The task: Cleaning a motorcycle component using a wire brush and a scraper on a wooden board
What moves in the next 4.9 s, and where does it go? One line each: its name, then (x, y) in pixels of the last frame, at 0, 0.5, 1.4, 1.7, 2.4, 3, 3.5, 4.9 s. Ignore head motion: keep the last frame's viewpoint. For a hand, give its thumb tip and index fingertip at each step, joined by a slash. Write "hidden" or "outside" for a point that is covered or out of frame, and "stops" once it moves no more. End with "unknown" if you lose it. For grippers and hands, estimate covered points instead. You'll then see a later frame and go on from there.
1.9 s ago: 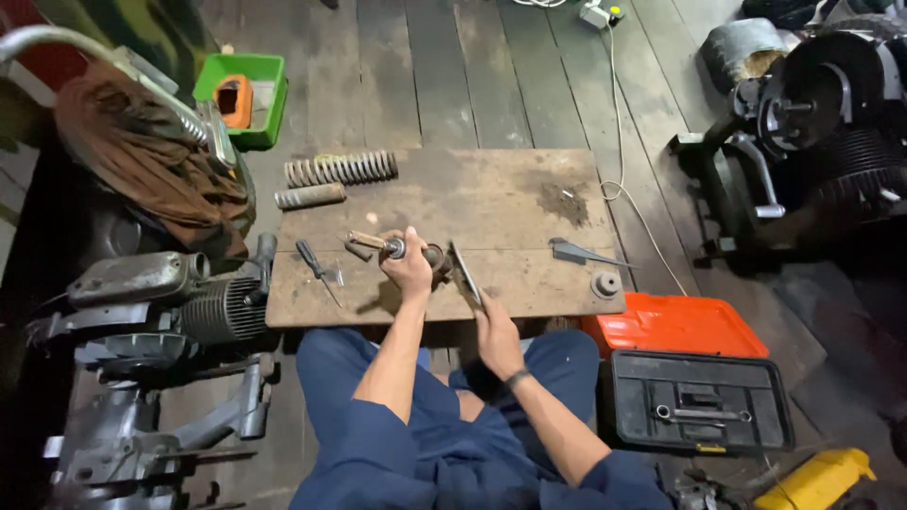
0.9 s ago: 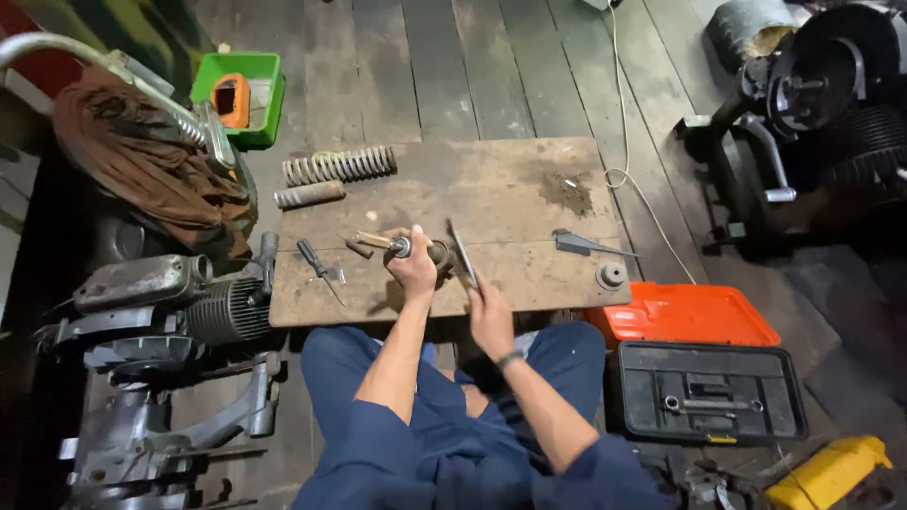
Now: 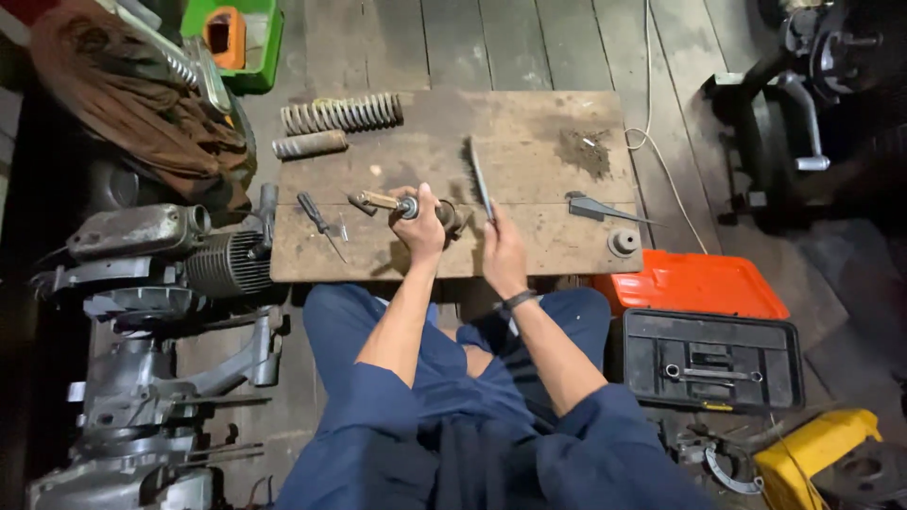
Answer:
wire brush: (480, 181) (477, 187) (489, 224) (481, 248) (488, 232) (489, 204) (481, 199) (482, 242)
left hand: (422, 185)/(420, 195) (428, 186)/(426, 197) (423, 187)/(421, 196) (425, 189)/(423, 200) (441, 192)/(438, 204) (433, 194)/(432, 207) (424, 191)/(425, 204) (417, 189)/(418, 200)
right hand: (488, 224)/(491, 201) (484, 231)/(487, 206) (494, 259)/(497, 239) (482, 280)/(487, 262) (494, 269)/(499, 252) (496, 243)/(499, 219) (488, 241)/(494, 213) (491, 283)/(490, 258)

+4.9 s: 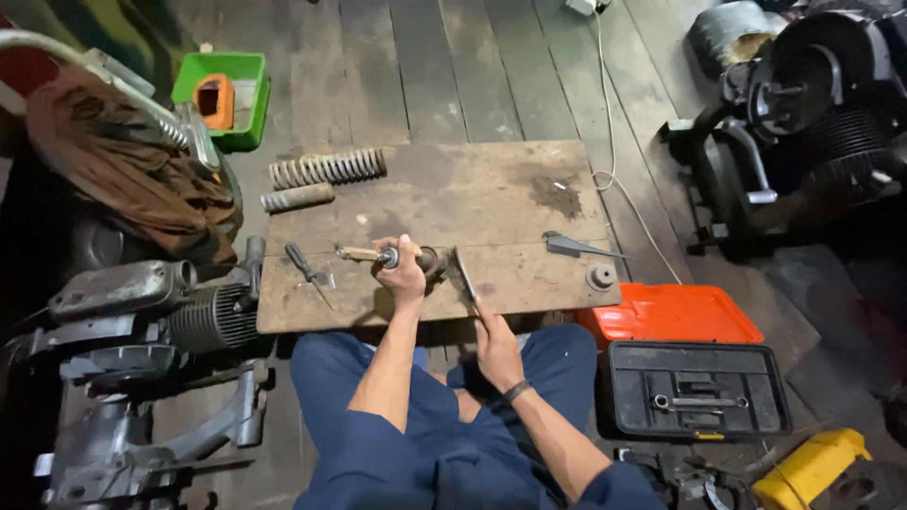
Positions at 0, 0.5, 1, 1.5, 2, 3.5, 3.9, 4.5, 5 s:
metal shock absorber: (397, 258) (396, 261) (405, 266) (394, 264) (398, 264) (417, 255) (419, 260) stops
wire brush: (466, 283) (468, 284) (466, 281) (461, 277) (461, 273) (460, 235) (470, 247) (469, 240) (475, 241)
left hand: (402, 236)/(404, 246) (405, 238)/(405, 249) (414, 244)/(414, 259) (403, 243)/(402, 254) (408, 241)/(407, 254) (431, 236)/(428, 249) (431, 238)/(428, 251) (427, 241)/(425, 251) (423, 243)/(422, 255)
right hand: (477, 323)/(475, 299) (475, 324)/(474, 299) (476, 319)/(474, 294) (470, 316)/(470, 293) (470, 310)/(469, 285) (469, 278)/(470, 252) (474, 294)/(479, 267) (475, 284)/(479, 258) (479, 288)/(484, 263)

